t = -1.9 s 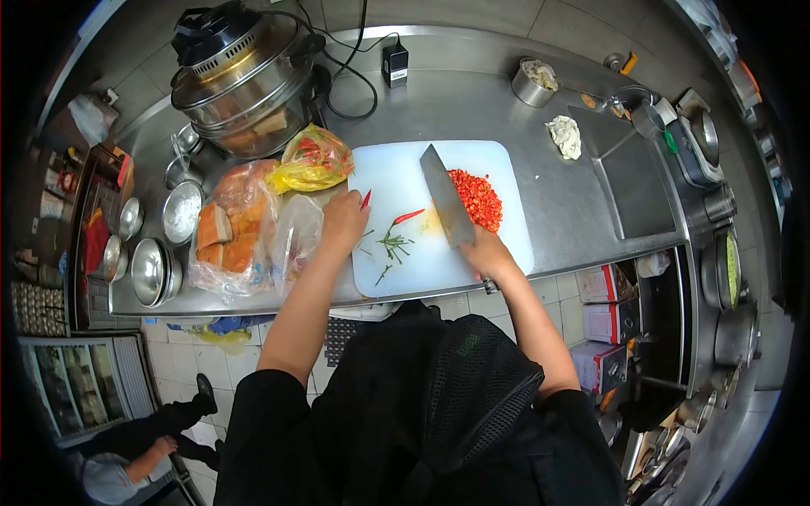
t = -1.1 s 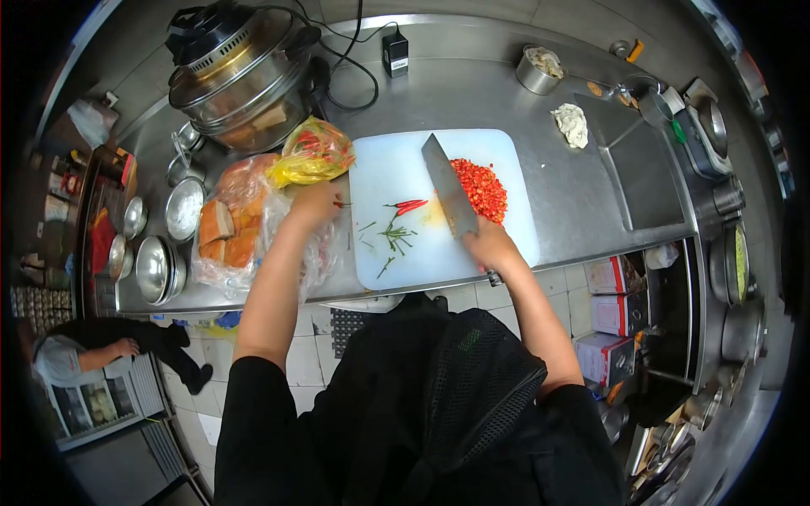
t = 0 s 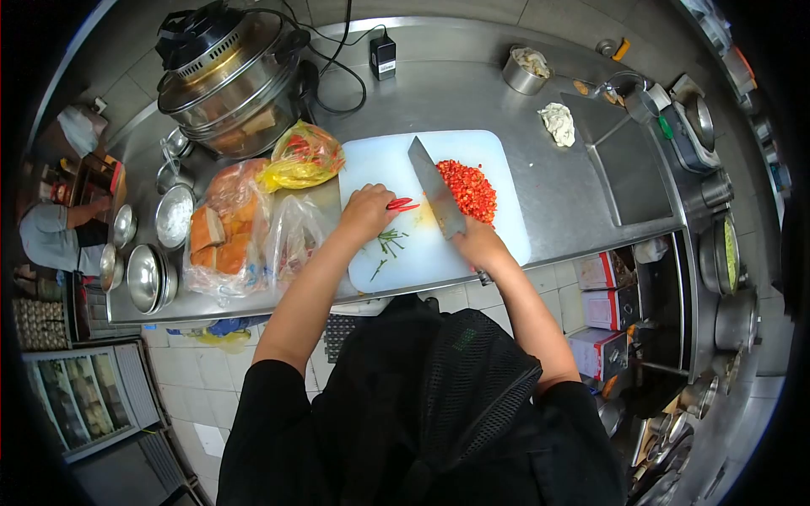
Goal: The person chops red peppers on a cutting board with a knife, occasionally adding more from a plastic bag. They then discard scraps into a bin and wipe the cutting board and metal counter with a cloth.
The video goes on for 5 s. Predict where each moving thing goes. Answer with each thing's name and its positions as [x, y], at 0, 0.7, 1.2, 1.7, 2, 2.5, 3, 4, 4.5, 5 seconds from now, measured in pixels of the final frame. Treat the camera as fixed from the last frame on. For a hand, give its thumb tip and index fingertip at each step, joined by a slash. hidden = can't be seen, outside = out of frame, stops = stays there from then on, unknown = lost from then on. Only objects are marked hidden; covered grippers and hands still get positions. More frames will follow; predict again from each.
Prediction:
kitchen knife: [439, 194] [428, 183] [426, 180] [427, 185] [424, 182] stops
bunch of red chilies: [399, 204] [422, 212] stops
left hand: [395, 212]/[393, 201] [414, 220]/[413, 216] [416, 215]/[419, 210] [415, 215]/[418, 210] [417, 217]/[418, 211] [421, 218]/[418, 210] [410, 216]/[412, 213] [412, 211]/[418, 210] [413, 211]/[416, 207] [409, 211]/[412, 212]
right hand: [457, 234]/[461, 228] [443, 216]/[449, 216] [438, 214]/[447, 212] [438, 221]/[443, 221] [437, 221]/[443, 222] [436, 220]/[441, 217] [434, 220]/[441, 216] [437, 211]/[442, 214] [433, 227]/[440, 229] [438, 222]/[441, 216]

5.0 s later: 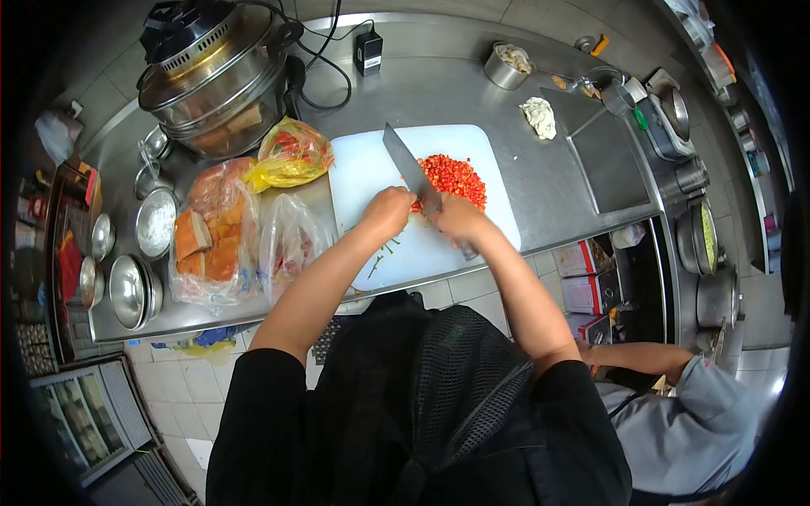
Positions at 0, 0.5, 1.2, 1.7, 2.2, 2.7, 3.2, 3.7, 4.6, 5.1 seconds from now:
clear plastic bag of chilies: [292, 242] [292, 242] [292, 242] [292, 242] [292, 242] [292, 242] [292, 242] [287, 254] [302, 256] [304, 250]
left hand: [403, 206]/[406, 208] [406, 207]/[406, 207] [404, 205]/[404, 207] [406, 205]/[405, 206] [401, 206]/[404, 206] [405, 204]/[404, 205] [393, 241]/[390, 235] [273, 257]/[259, 250] [294, 287]/[291, 289] [349, 267]/[346, 262]
right hand: [435, 216]/[436, 210] [432, 218]/[436, 226] [434, 215]/[437, 206] [428, 222]/[432, 219] [430, 217]/[434, 213] [433, 219]/[436, 216] [440, 224]/[439, 217] [435, 225]/[438, 221] [434, 224]/[435, 217] [436, 222]/[435, 214]

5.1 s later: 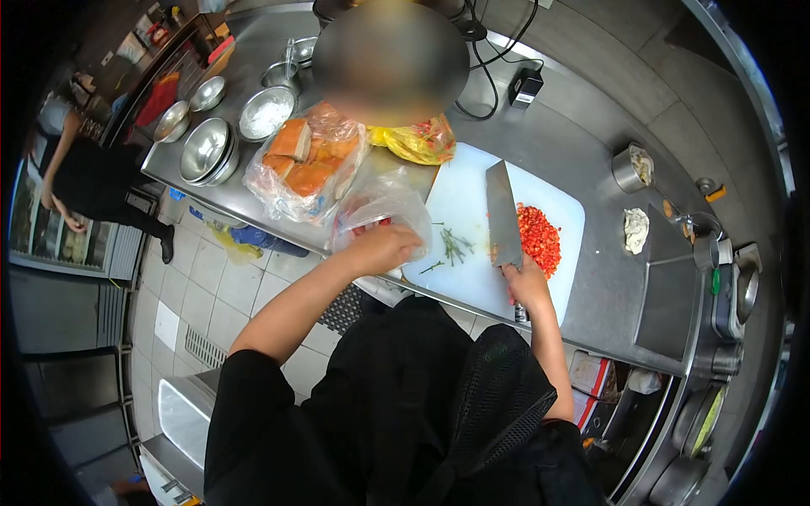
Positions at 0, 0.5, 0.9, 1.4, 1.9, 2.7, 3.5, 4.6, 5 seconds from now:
kitchen knife: [505, 220] [505, 221] [507, 222] [508, 223] [520, 227] stops
clear plastic bag of chilies: [381, 216] [374, 217] [375, 214] [370, 212] [366, 211] [401, 195] stops
bunch of red chilies: hidden hidden hidden [372, 198] [341, 192] [470, 200] [471, 201] [478, 209] [490, 216]
left hand: [413, 253]/[412, 248] [377, 224]/[371, 205] [375, 225]/[366, 214] [369, 206]/[363, 199] [345, 202]/[341, 198] [468, 208]/[474, 194] [471, 201]/[471, 194] [468, 203]/[469, 203] [484, 211]/[489, 214]
right hand: [506, 263]/[508, 257] [507, 264]/[508, 256] [507, 264]/[508, 257] [507, 265]/[510, 264] [518, 267]/[518, 266] stops

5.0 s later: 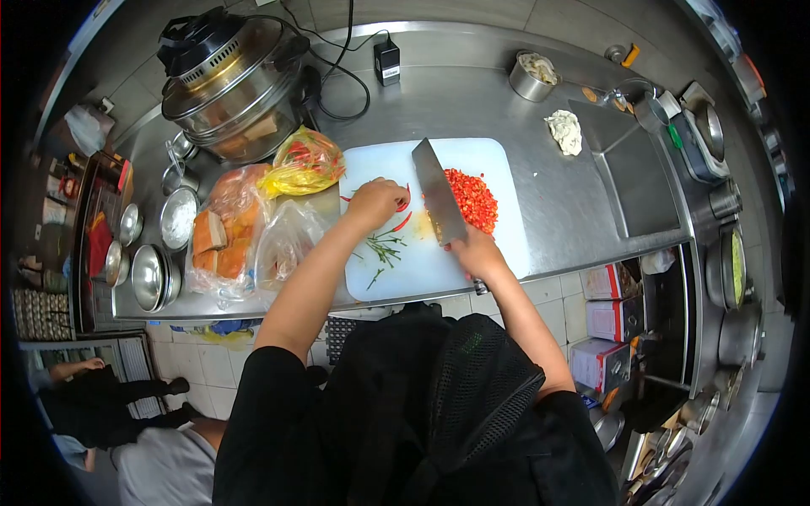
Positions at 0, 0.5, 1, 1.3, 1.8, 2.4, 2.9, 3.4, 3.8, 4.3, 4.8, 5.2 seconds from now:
kitchen knife: [440, 197] [441, 197] [440, 198] [438, 197] [439, 198] [423, 186] [420, 188] stops
bunch of red chilies: [404, 202] [404, 205] [401, 217] [400, 216] [406, 214] [423, 216] stops
left hand: [394, 202]/[401, 201] [394, 204]/[390, 201] [392, 224]/[389, 216] [395, 233]/[392, 219] [400, 227]/[397, 221] [405, 220]/[405, 223] [405, 221]/[406, 222] [406, 217]/[407, 220] [408, 219]/[410, 221] [411, 219]/[411, 220] [410, 225]/[407, 220] [406, 222]/[409, 220]
right hand: [454, 241]/[456, 237] [456, 242]/[454, 240] [454, 240]/[459, 235] [452, 240]/[457, 235] [451, 240]/[457, 231] [443, 214]/[448, 214] [437, 222]/[443, 227] [434, 217]/[443, 222] [432, 224]/[439, 232] [433, 221]/[441, 234] [434, 232]/[444, 221] [440, 226]/[442, 220]

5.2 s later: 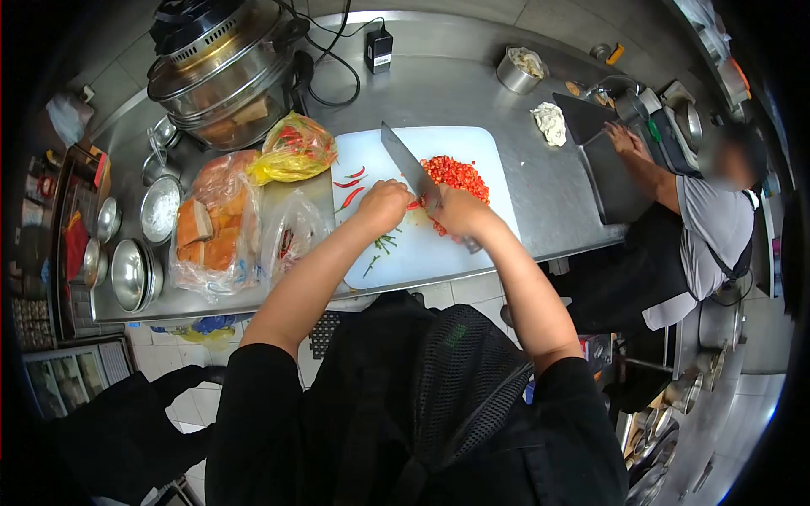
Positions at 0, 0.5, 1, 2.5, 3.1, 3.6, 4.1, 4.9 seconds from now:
left hand: [401, 208]/[404, 206] [403, 205]/[406, 204] [406, 204]/[406, 204] [404, 205]/[401, 205] [400, 207]/[402, 207] [399, 206]/[401, 205] [376, 221]/[379, 219] [342, 181]/[342, 178]

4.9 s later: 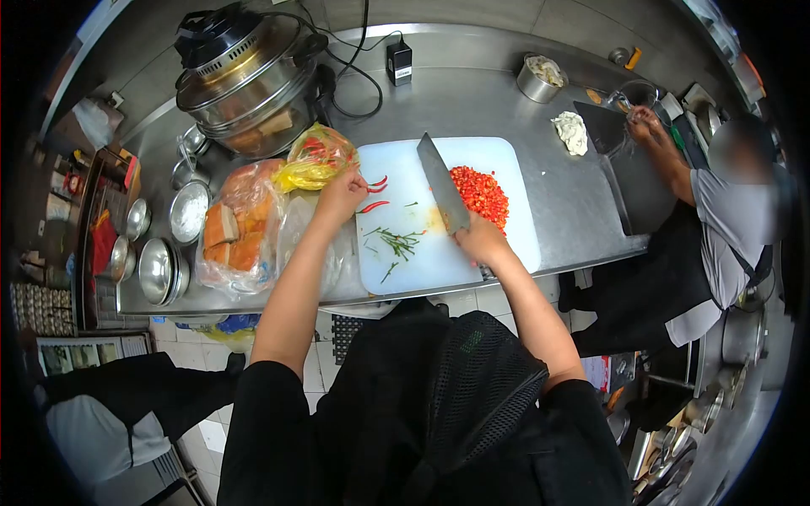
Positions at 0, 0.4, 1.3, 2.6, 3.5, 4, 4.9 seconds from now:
kitchen knife: [445, 190] [445, 190] [444, 189] [439, 190] [430, 180] stops
small bunch of red chilies: [375, 191] [371, 202] [378, 201] [386, 204] [431, 211] stops
left hand: [363, 190]/[363, 187] [363, 214]/[362, 208] [420, 225]/[419, 218] [380, 213]/[378, 205] [417, 211]/[422, 210] [425, 215]/[425, 211] [423, 219]/[422, 212]
right hand: [460, 231]/[462, 225] [460, 231]/[460, 223] [460, 231]/[464, 221] [459, 230]/[460, 223] [450, 217]/[454, 216] stops

